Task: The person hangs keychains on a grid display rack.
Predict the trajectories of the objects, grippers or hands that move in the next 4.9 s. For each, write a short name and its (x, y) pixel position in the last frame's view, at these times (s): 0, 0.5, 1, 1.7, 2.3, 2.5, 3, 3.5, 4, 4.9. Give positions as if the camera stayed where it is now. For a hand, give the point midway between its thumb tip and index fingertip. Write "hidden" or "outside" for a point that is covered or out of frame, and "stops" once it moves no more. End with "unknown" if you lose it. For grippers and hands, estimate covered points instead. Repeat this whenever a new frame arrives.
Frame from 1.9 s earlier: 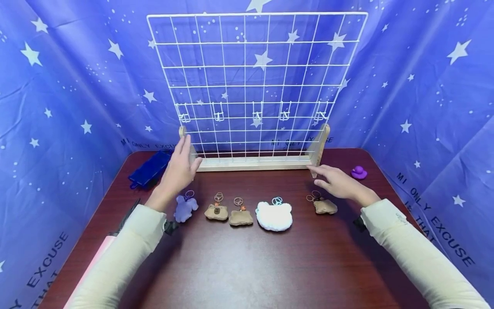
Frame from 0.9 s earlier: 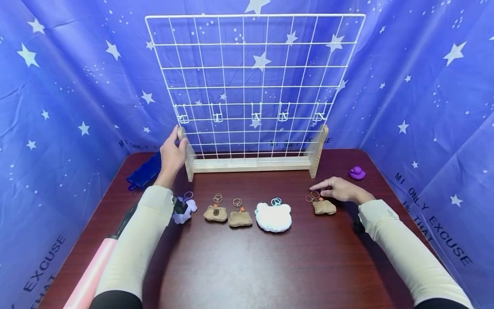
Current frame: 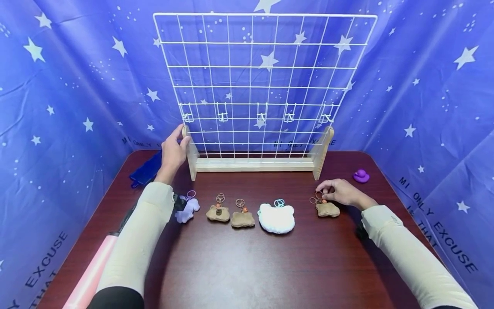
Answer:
brown plush capybara keychain: (327, 209) (328, 210) (323, 201) (322, 179) (325, 160) (331, 156) (330, 145) (324, 142) stops
right hand: (325, 195) (324, 193) (329, 183) (334, 163) (342, 142) (343, 135) (343, 123) (337, 121) (338, 121) (336, 147)

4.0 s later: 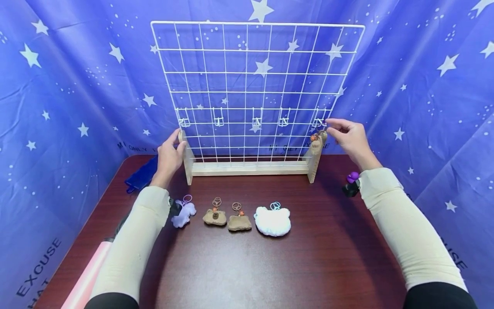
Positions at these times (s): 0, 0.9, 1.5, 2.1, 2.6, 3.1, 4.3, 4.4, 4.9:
right hand: (331, 125) (329, 150) (305, 175) (284, 195) (279, 203) (278, 207) (282, 204) (283, 202) (285, 193)

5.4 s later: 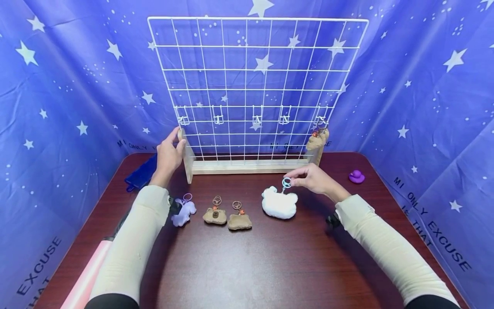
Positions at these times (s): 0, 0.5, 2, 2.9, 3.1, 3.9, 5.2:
white fluffy plush keychain: (279, 203) (286, 190) (283, 147) stops
right hand: (291, 181) (296, 168) (295, 124) (296, 123) (297, 126) (289, 145) (243, 197)

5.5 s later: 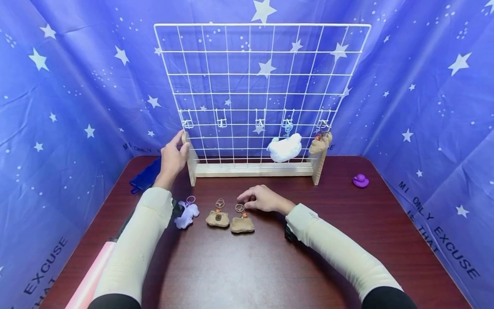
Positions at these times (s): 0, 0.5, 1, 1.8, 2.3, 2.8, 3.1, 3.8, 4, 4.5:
brown plush capybara keychain: (242, 225) (242, 225) (242, 225) (242, 225) (243, 219) (250, 200) (252, 195) (256, 180) (255, 172) (255, 160)
right hand: (244, 204) (241, 209) (245, 209) (244, 204) (247, 198) (252, 187) (255, 180) (260, 162) (260, 154) (262, 140)

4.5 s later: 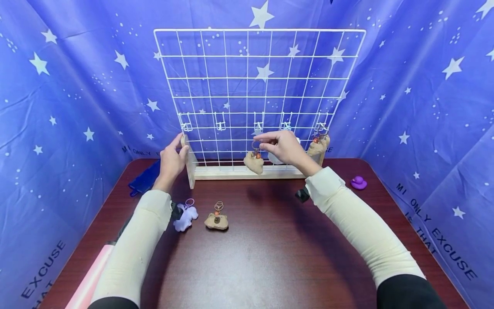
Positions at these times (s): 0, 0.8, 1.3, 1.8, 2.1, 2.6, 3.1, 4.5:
brown plush capybara keychain: (254, 162) (257, 151) stops
left hand: (186, 137) (187, 138) (187, 138) (187, 137) (186, 139) (187, 168) (191, 198) (194, 200)
right hand: (261, 142) (263, 129) (264, 128) (271, 131) (280, 139) (320, 140) (342, 136) (332, 137)

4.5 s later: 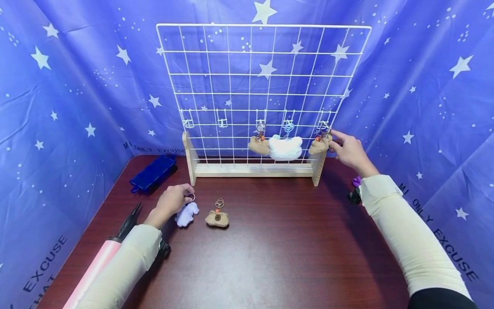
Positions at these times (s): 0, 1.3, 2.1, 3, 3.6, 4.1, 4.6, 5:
purple plush bunny keychain: (187, 214) (196, 204) (214, 183) (217, 162) (221, 151) (224, 151) (225, 145) (225, 145)
left hand: (195, 197) (202, 183) (215, 161) (220, 140) (222, 126) (223, 126) (218, 130) (213, 141)

